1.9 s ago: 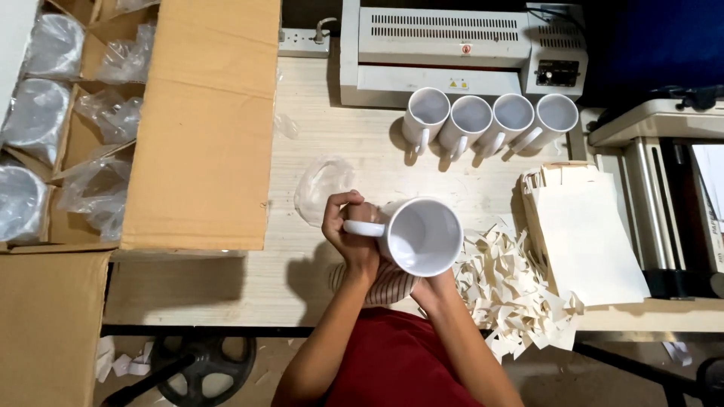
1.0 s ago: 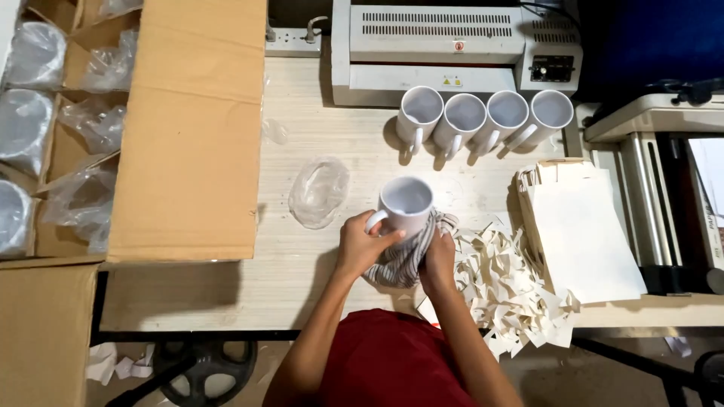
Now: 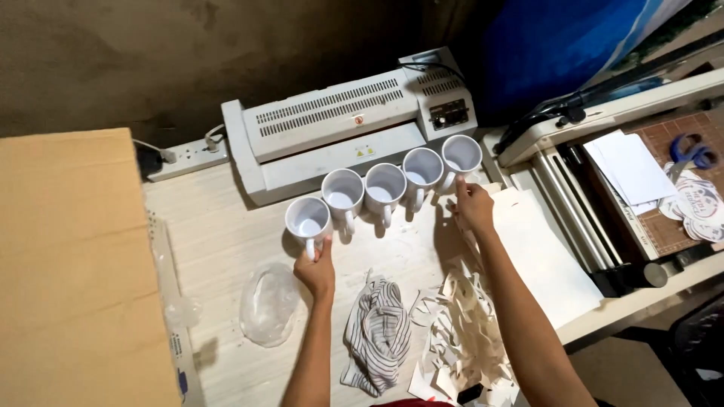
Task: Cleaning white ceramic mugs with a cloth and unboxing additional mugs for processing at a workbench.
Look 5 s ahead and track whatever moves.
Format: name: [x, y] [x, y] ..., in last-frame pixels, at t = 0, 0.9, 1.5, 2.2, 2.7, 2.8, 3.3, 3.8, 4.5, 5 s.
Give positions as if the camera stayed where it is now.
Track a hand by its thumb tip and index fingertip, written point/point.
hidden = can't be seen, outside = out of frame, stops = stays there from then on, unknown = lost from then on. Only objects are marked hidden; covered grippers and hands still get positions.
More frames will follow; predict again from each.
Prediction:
white ceramic mug: [309, 222] [308, 221] [310, 223] [310, 221] [311, 222] [311, 222] [311, 222] [312, 224] [313, 220] [323, 203]
white ceramic mug: [343, 193] [343, 193] [343, 193] [343, 193] [343, 193] [343, 193] [343, 193] [343, 193] [346, 190] [363, 188]
white ceramic mug: [384, 188] [384, 188] [384, 188] [384, 188] [384, 188] [384, 188] [393, 187] [405, 179] stops
white ceramic mug: [420, 172] [420, 172] [420, 172] [433, 167] [441, 167] stops
white ceramic mug: [458, 158] [472, 159] [477, 157] stops
left hand: [328, 238]/[320, 260] [327, 237]/[319, 262] [329, 240]/[320, 264] [330, 239]/[322, 263] [330, 239]/[321, 264] [330, 238]/[322, 265] [329, 239]/[321, 265] [331, 240]/[322, 265] [313, 242]/[329, 245] [324, 224]/[332, 225]
right hand: [459, 179]/[462, 187] [467, 174]/[459, 185] [472, 180]/[481, 179] [438, 185]/[431, 194] [452, 179]/[459, 184] [428, 189]/[423, 198] [396, 210]/[393, 217] [410, 200]/[406, 204] [350, 215]/[346, 217] [369, 212]/[364, 214]

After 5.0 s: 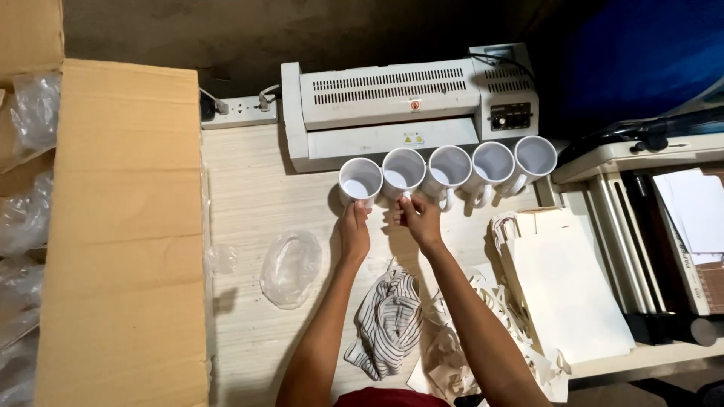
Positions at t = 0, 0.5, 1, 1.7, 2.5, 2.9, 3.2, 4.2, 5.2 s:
white ceramic mug: [360, 182] [362, 178] [363, 177] [362, 178] [362, 179] [360, 177] [361, 178] [352, 160] [352, 160]
white ceramic mug: [446, 172] [446, 172] [446, 172] [446, 172] [446, 172] [443, 166] [446, 168] [433, 158] [433, 158]
white ceramic mug: [488, 168] [488, 168] [488, 168] [488, 168] [486, 164] [475, 157] stops
striped cloth: [387, 322] [387, 322] [387, 322] [387, 322] [387, 322] [387, 322] [387, 322] [387, 322] [358, 318]
left hand: [358, 203]/[364, 205] [365, 197]/[370, 203] [371, 200]/[374, 205] [374, 199]/[378, 206] [374, 200]/[376, 206] [372, 200]/[375, 207] [376, 201]/[373, 210] [380, 231]/[373, 218] outside
right hand: [404, 198]/[397, 200] [406, 196]/[399, 200] [518, 180]/[542, 178] [504, 174]/[529, 166] [475, 184]/[493, 171] [446, 191]/[455, 187] [449, 195]/[457, 190] [415, 246]/[433, 229] [365, 300]/[373, 287]

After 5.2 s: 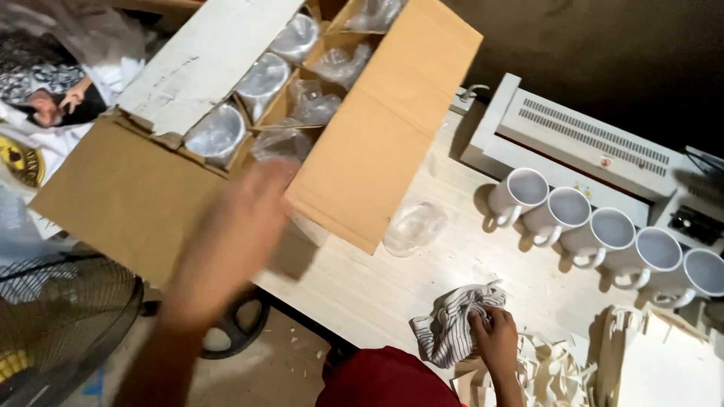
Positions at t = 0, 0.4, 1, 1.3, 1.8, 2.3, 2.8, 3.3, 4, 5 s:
striped cloth: [455, 322] [453, 327] [455, 331] [454, 329] [454, 328] [452, 330] [452, 330] [451, 330] [452, 333] [453, 368]
white ceramic mug: [294, 36] [294, 36] [294, 36] [309, 47] [312, 53] [302, 46] [301, 35] [295, 28] [294, 11] [406, 84]
clear plastic bag: [294, 36] [294, 36] [294, 36] [310, 47] [313, 52] [303, 45] [302, 33] [296, 28] [295, 11] [404, 85]
white cardboard box flap: [209, 59] [209, 59] [204, 38] [231, 40] [234, 47] [217, 48] [205, 46] [200, 48] [186, 52] [192, 89]
left hand: [293, 199]/[293, 168] [243, 137]/[206, 111] [280, 52]/[272, 35] [320, 72]/[314, 53] [312, 78]/[311, 69] [310, 71]/[306, 61] [317, 70]/[306, 60] [313, 65]/[303, 50] [316, 42]/[303, 33] [387, 83]/[395, 72]
right hand: [472, 312]/[482, 308] [474, 317]/[482, 313] [477, 320]/[488, 316] [475, 319]/[484, 317] [474, 317]/[484, 315] [473, 316]/[481, 315] [472, 316]/[480, 315] [472, 317]/[480, 316] [473, 320]/[483, 320] [474, 374]/[476, 369]

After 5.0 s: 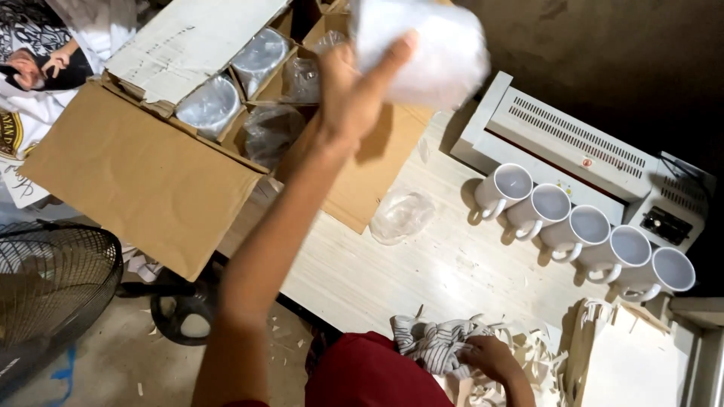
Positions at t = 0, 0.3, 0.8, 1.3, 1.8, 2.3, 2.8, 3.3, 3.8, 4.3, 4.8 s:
white ceramic mug: [421, 53] [505, 185] [449, 259] [451, 265] [453, 260] [453, 261] [455, 260] [453, 260] [459, 259] stops
clear plastic bag: [419, 53] [501, 184] [450, 254] [454, 259] [455, 255] [455, 256] [455, 258] [451, 259] [461, 254] [459, 258] [463, 254]
left hand: [407, 47]/[411, 39] [484, 195]/[486, 191] [462, 291]/[454, 285] [445, 285]/[443, 288] [447, 279]/[448, 278] [445, 261]/[441, 245] [430, 253]/[431, 246] [420, 255]/[423, 241] [455, 276]/[444, 231] [444, 292]/[440, 232] [464, 293]/[444, 237]
right hand: [461, 349]/[463, 345] [481, 302]/[496, 285] [478, 277]/[469, 267] [461, 277]/[461, 272] [464, 272]/[466, 269] [473, 261]/[477, 258] [481, 268]/[482, 265] [482, 272]/[482, 271] [466, 273]/[486, 256] [469, 289]/[477, 267] [486, 256]/[489, 239]

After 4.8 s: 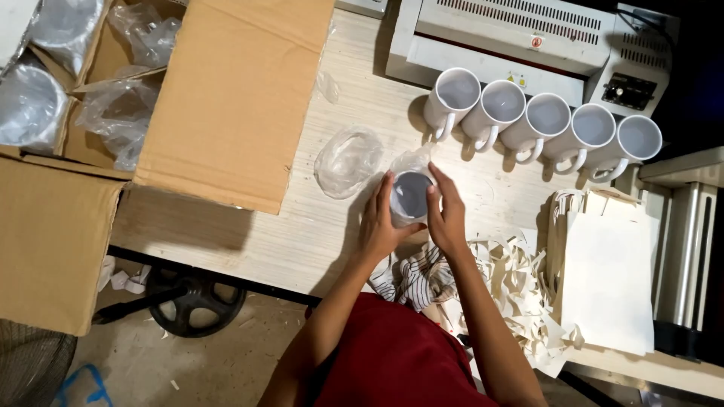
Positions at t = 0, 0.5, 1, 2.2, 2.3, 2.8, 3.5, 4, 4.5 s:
left hand: [423, 227]/[387, 175] [418, 231]/[376, 176] [387, 193]/[370, 172] [387, 208]/[385, 177] [389, 211]/[387, 177] [389, 214]/[385, 178] [399, 223]/[383, 177] [411, 222]/[384, 178] [412, 222]/[383, 176]
right hand: [432, 185]/[433, 165] [441, 184]/[433, 168] [439, 169]/[443, 163] [418, 161]/[420, 155] [419, 158]/[421, 153] [425, 152]/[426, 151] [430, 168]/[417, 151] [426, 194]/[432, 186] [427, 211]/[432, 185]

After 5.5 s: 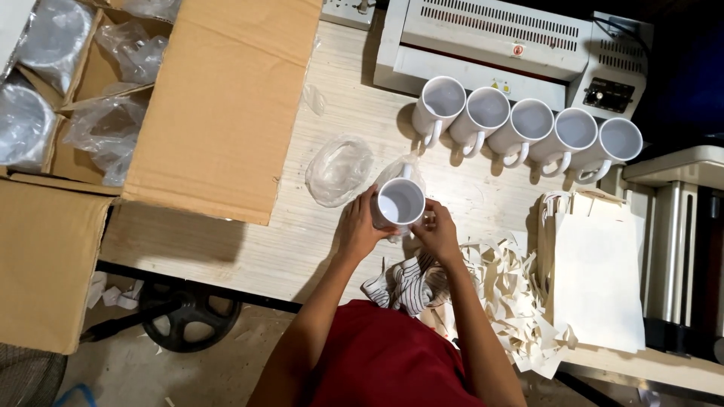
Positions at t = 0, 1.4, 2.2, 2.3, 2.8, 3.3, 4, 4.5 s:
white ceramic mug: [399, 203] [408, 199] [424, 205] [425, 205] [435, 203] [436, 205] [445, 208] [463, 203]
clear plastic bag: [400, 192] [390, 202] [403, 210] [402, 210] [404, 212] [403, 213] [402, 218] [386, 217]
left hand: [400, 234]/[373, 184] [390, 227]/[365, 197] [383, 216]/[383, 209] [379, 209]/[385, 205] [402, 210]/[404, 202] [401, 208]/[388, 185] [387, 200]/[393, 201] [375, 214]/[382, 206]
right hand: [413, 224]/[422, 202] [399, 216]/[434, 172] [441, 207]/[460, 186] [442, 206]/[460, 187] [457, 203]/[468, 188] [461, 202]/[461, 190] [483, 204]/[455, 193] [504, 203]/[474, 194]

